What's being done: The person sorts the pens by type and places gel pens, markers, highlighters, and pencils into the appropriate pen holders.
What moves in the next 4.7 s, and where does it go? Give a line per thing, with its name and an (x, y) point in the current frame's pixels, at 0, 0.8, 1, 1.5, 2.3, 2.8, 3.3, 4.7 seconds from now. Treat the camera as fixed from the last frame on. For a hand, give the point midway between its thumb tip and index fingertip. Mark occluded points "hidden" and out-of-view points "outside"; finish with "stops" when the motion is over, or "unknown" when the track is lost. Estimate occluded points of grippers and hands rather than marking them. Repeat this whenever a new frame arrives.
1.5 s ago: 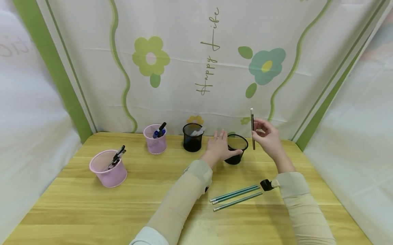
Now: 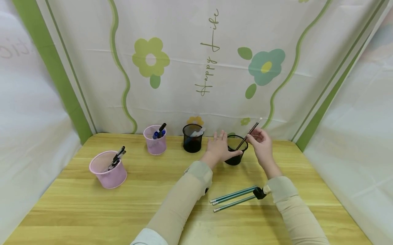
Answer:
dark green pencil with eraser: (249, 134) (244, 138) (239, 135) stops
right hand: (250, 133) (251, 133) (250, 134) (250, 132) (245, 143) (240, 159) (230, 180) (230, 194)

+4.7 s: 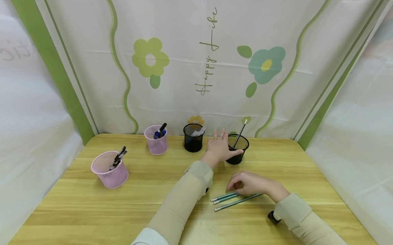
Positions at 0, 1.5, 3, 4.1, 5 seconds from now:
green pencil with eraser: (233, 194) (233, 188) (241, 177) (250, 150) (263, 130)
right hand: (231, 194) (231, 191) (241, 180) (251, 149) (265, 129)

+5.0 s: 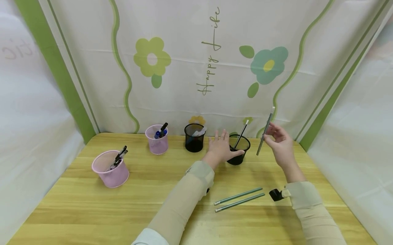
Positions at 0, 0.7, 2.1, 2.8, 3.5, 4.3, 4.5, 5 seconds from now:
green pencil with eraser: (265, 131) (259, 131) (244, 136) stops
right hand: (267, 129) (260, 131) (257, 131) (252, 130) (247, 137) (240, 161) (237, 170) (234, 189)

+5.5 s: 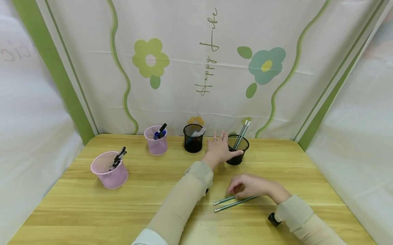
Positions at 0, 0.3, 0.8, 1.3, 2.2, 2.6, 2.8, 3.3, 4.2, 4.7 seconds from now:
green pencil with eraser: (235, 197) (235, 196) (236, 194) (236, 192) (240, 183) (242, 177) (244, 175) (247, 160) (256, 142) (266, 127)
right hand: (232, 198) (232, 199) (233, 197) (234, 195) (239, 186) (243, 179) (244, 177) (249, 162) (257, 138) (267, 125)

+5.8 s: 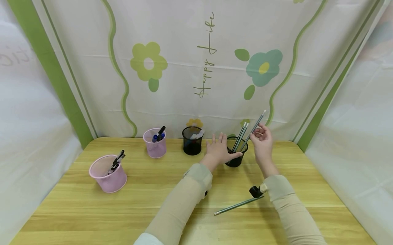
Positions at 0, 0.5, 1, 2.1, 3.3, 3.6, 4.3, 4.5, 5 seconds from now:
green pencil with eraser: (253, 131) (252, 135) (241, 138) hidden hidden hidden hidden hidden hidden
right hand: (256, 129) (254, 134) (252, 135) (245, 136) (234, 173) (231, 182) (233, 201) (235, 205) (236, 208)

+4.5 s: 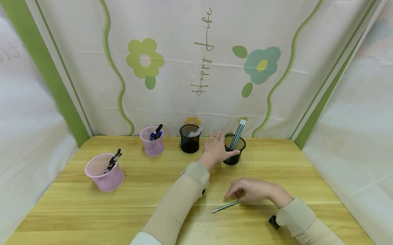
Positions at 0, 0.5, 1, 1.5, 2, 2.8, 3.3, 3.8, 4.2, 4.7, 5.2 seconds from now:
green pencil with eraser: (235, 203) (235, 202) (235, 201) (236, 194) (241, 183) (246, 165) (249, 151) (254, 133) (256, 128) (258, 125) (252, 132)
right hand: (232, 203) (234, 206) (233, 204) (234, 198) (241, 186) (245, 165) (249, 148) (255, 131) (257, 125) (258, 124) (254, 131)

